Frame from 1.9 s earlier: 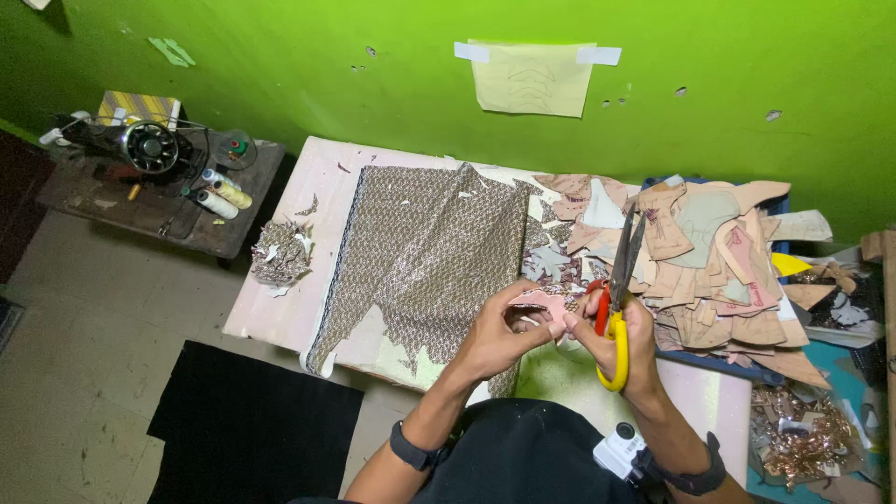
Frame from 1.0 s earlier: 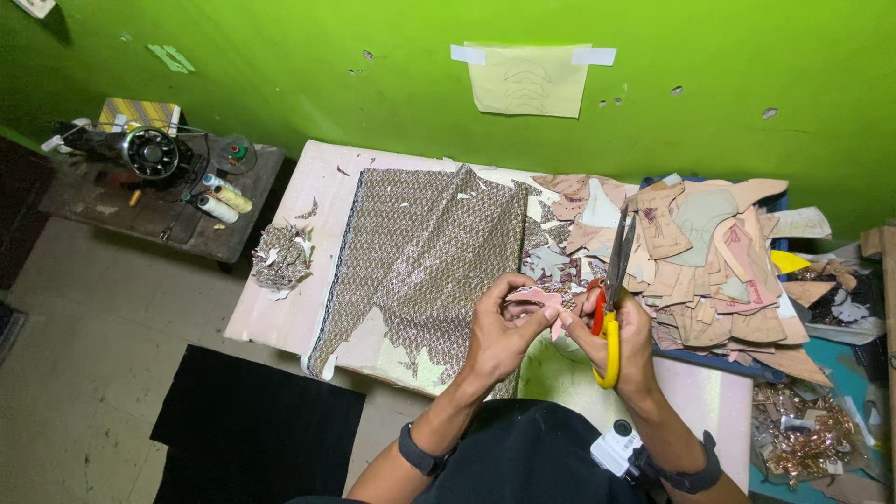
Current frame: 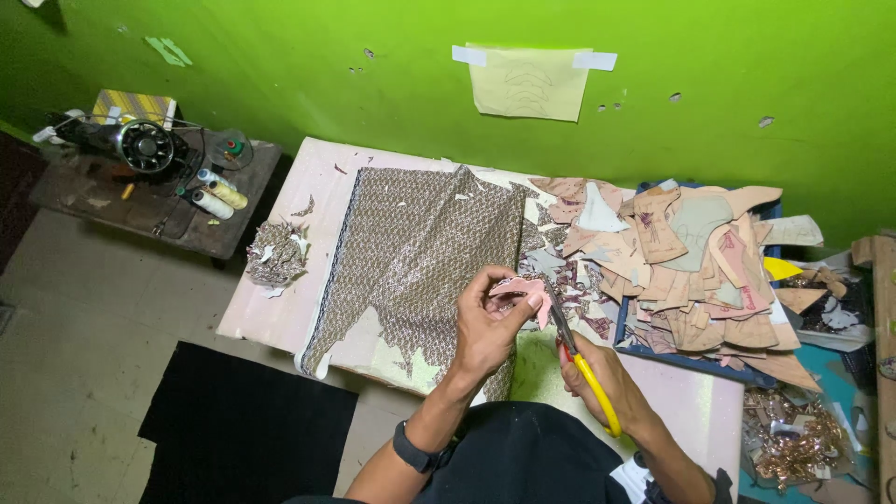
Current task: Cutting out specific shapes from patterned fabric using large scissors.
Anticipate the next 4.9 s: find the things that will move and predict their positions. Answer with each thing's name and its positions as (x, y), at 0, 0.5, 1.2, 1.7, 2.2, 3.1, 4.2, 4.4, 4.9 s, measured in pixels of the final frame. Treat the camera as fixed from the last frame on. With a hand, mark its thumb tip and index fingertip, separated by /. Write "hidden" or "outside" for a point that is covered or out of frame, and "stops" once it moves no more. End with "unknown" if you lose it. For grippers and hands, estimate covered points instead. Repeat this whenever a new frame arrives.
large scissors with red and yellow handles: (571, 347) (574, 348) (574, 345) (573, 339) (593, 314) (610, 309) (575, 348) stops
small pink template: (531, 291) (529, 290) (534, 293) (543, 295) (539, 299) (548, 317) (539, 303) stops
small patterned fabric cutout: (532, 281) (530, 280) (532, 283) (542, 285) (536, 290) (541, 304) (536, 288) stops
left hand: (537, 299)/(524, 280) (535, 297)/(523, 276) (542, 303)/(529, 280) (549, 303)/(535, 280) (545, 308)/(535, 287) (552, 313)/(552, 307) (539, 296)/(539, 292) stops
right hand: (559, 363)/(562, 362) (572, 368)/(569, 369) (565, 371)/(576, 367) (570, 365)/(557, 349) (571, 333)/(574, 337) (566, 322)/(588, 316) (564, 356)/(567, 368) stops

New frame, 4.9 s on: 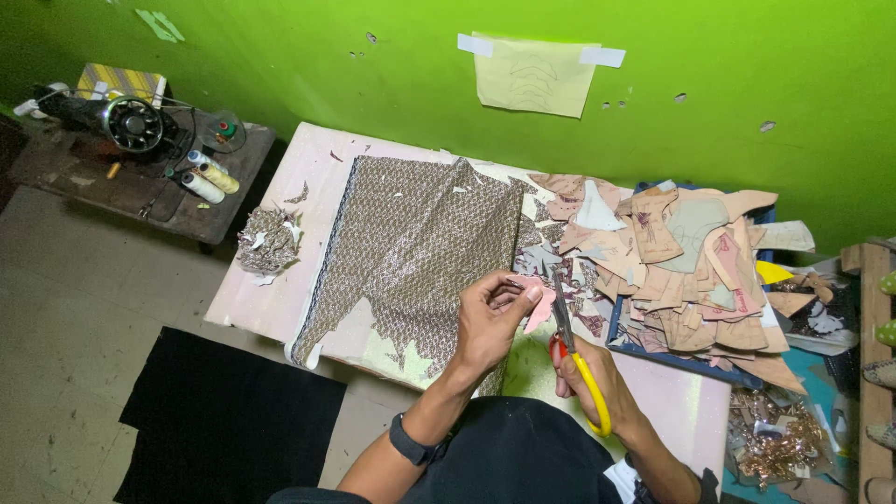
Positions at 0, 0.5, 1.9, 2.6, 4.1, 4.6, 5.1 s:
large scissors with red and yellow handles: (568, 346) (573, 350) (579, 356) (575, 350) (616, 319) (583, 342) (577, 351)
small pink template: (539, 298) (534, 297) (542, 310) (550, 308) (554, 329) (537, 309) (545, 313)
left hand: (537, 290)/(536, 286) (536, 293)/(534, 283) (544, 307)/(532, 292) (550, 309)/(540, 295) (558, 316)/(553, 308) (539, 301)/(535, 286) (545, 306)/(539, 289)
right hand: (563, 356)/(561, 371) (563, 364)/(569, 370) (571, 380)/(584, 373) (580, 376)/(565, 368) (569, 328)/(589, 326) (569, 358)/(578, 360) (571, 367)/(565, 369)

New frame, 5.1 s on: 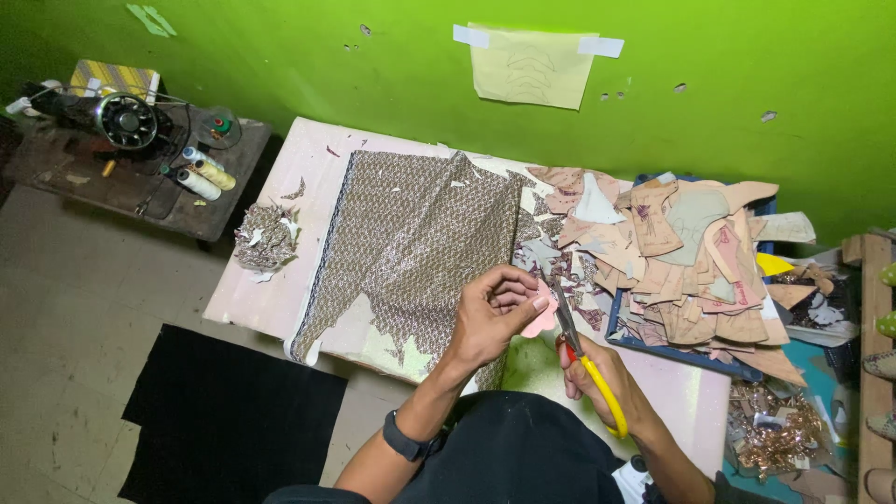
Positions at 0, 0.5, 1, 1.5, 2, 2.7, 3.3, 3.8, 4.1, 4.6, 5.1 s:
large scissors with red and yellow handles: (575, 347) (572, 349) (573, 348) (573, 348) (574, 348) (575, 349) (576, 346) (583, 334) (579, 369) (570, 364) (583, 359)
small pink template: (543, 309) (541, 308) (541, 308) (541, 308) (541, 310) (542, 314) (552, 316) (520, 318) (493, 333) (453, 356) (322, 437)
left hand: (543, 302)/(537, 285) (542, 302)/(535, 287) (541, 301)/(534, 286) (541, 300)/(533, 286) (540, 300)/(532, 289) (542, 306)/(538, 298) (550, 307)/(546, 300) (520, 311)/(518, 299) (492, 321)/(493, 317) (451, 343)/(450, 337) (313, 427)/(313, 420)
right hand: (570, 363)/(563, 365) (567, 363)/(563, 369) (579, 365)/(567, 376) (587, 361)/(562, 376) (582, 361)/(570, 376) (569, 370)/(570, 372) (571, 367)/(568, 366) (585, 352)/(610, 342) (580, 384)/(600, 371) (564, 376)/(578, 364) (328, 433)/(333, 420)

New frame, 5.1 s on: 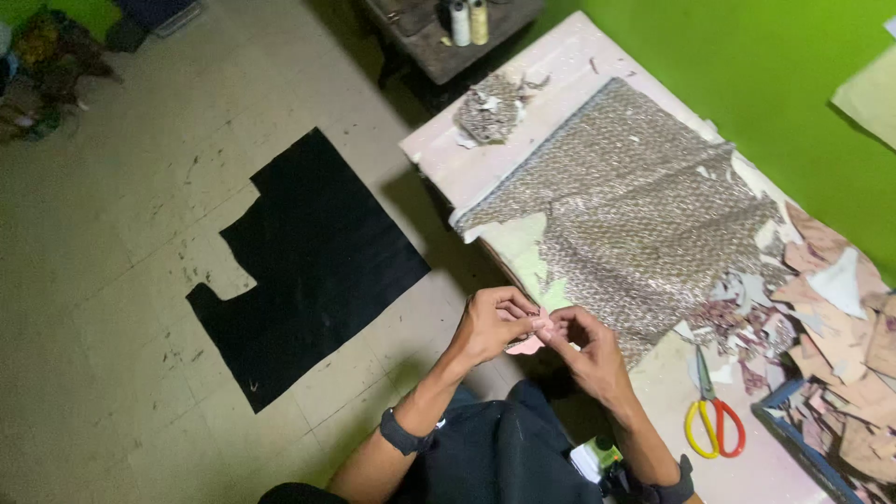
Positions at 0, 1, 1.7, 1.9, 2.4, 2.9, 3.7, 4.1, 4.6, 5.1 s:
small pink template: (536, 333) (409, 204) hidden hidden hidden (489, 136) (556, 318) (587, 407) hidden hidden
small patterned fabric cutout: (540, 322) (401, 199) (455, 95) (469, 97) hidden hidden hidden hidden hidden hidden
left hand: (538, 321)/(535, 314) (387, 189)/(385, 187) (442, 94)/(445, 91) (456, 98)/(461, 95) (468, 82)/(474, 71) (471, 84)/(467, 88) (556, 225)/(556, 227) (588, 298)/(593, 299) (600, 295)/(604, 293) (627, 290)/(631, 286)
right hand: (544, 334)/(548, 326) (408, 218)/(412, 217) (461, 101)/(463, 106) (476, 99)/(478, 102) (491, 71)/(501, 87) (500, 125)/(499, 127) (572, 314)/(577, 311) (602, 403)/(607, 401) (622, 374)/(629, 381) (632, 368)/(640, 380)

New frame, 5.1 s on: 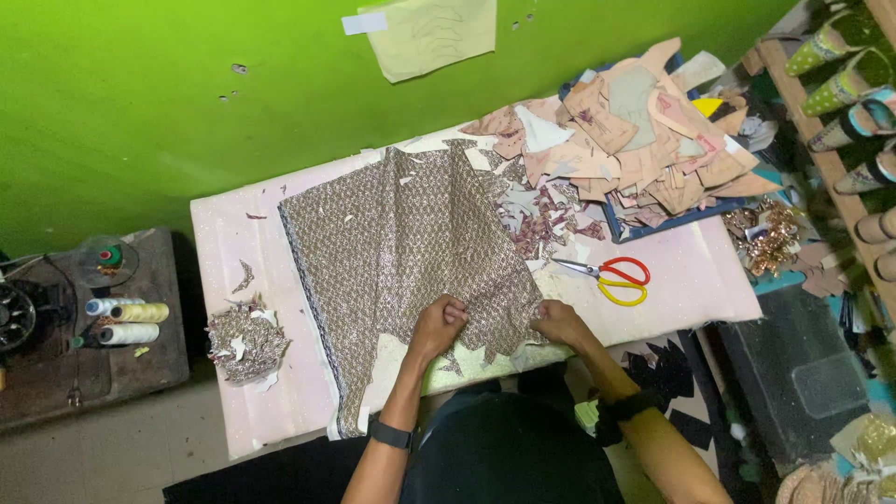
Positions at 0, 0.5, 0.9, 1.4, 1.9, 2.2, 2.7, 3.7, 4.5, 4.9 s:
large brown patterned fabric sheet: (406, 259) (386, 253) (377, 248) (371, 236) (371, 227) (369, 212) (371, 226) (380, 238) stops
left hand: (464, 318)/(462, 310) (440, 274)/(437, 273) (409, 262)/(421, 258) (417, 257)/(421, 252) (439, 273)/(427, 256) (331, 245)/(320, 232) (390, 281)/(461, 304) (409, 261)/(421, 253) (400, 268)/(408, 254) (411, 270)/(416, 256)
right hand: (532, 325)/(544, 322) (457, 298)/(463, 264) (449, 296)/(453, 230) (427, 259)/(425, 215) (430, 212)/(430, 191) (431, 204)/(426, 201) (399, 222)/(396, 185) (460, 276)/(455, 249) (475, 268)/(469, 257) (484, 270)/(479, 259)

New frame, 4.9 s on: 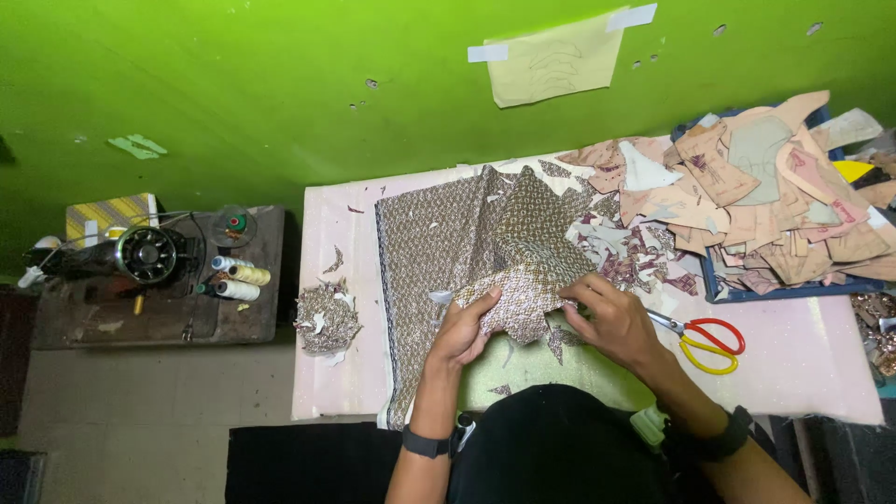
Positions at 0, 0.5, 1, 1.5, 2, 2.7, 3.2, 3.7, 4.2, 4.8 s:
small pink template: hidden hidden hidden hidden (559, 302) (542, 297) (540, 299) (539, 302) stops
left hand: (495, 291)/(502, 278) (495, 286)/(507, 278) (481, 283)/(506, 277) (499, 290)/(518, 290) (522, 295)/(531, 281) (518, 293)/(532, 282) (537, 308)/(530, 287) (538, 307)/(532, 281) (536, 304)/(529, 278) (531, 302)/(524, 276)
right hand: (566, 307)/(564, 296) (556, 325)/(559, 282) (584, 286)/(585, 279) (620, 282)/(622, 261) (576, 293)/(566, 279) (562, 295)/(560, 286) (559, 299)/(562, 294) (555, 302)/(564, 299) (553, 304)/(561, 304) (561, 297)/(568, 291)

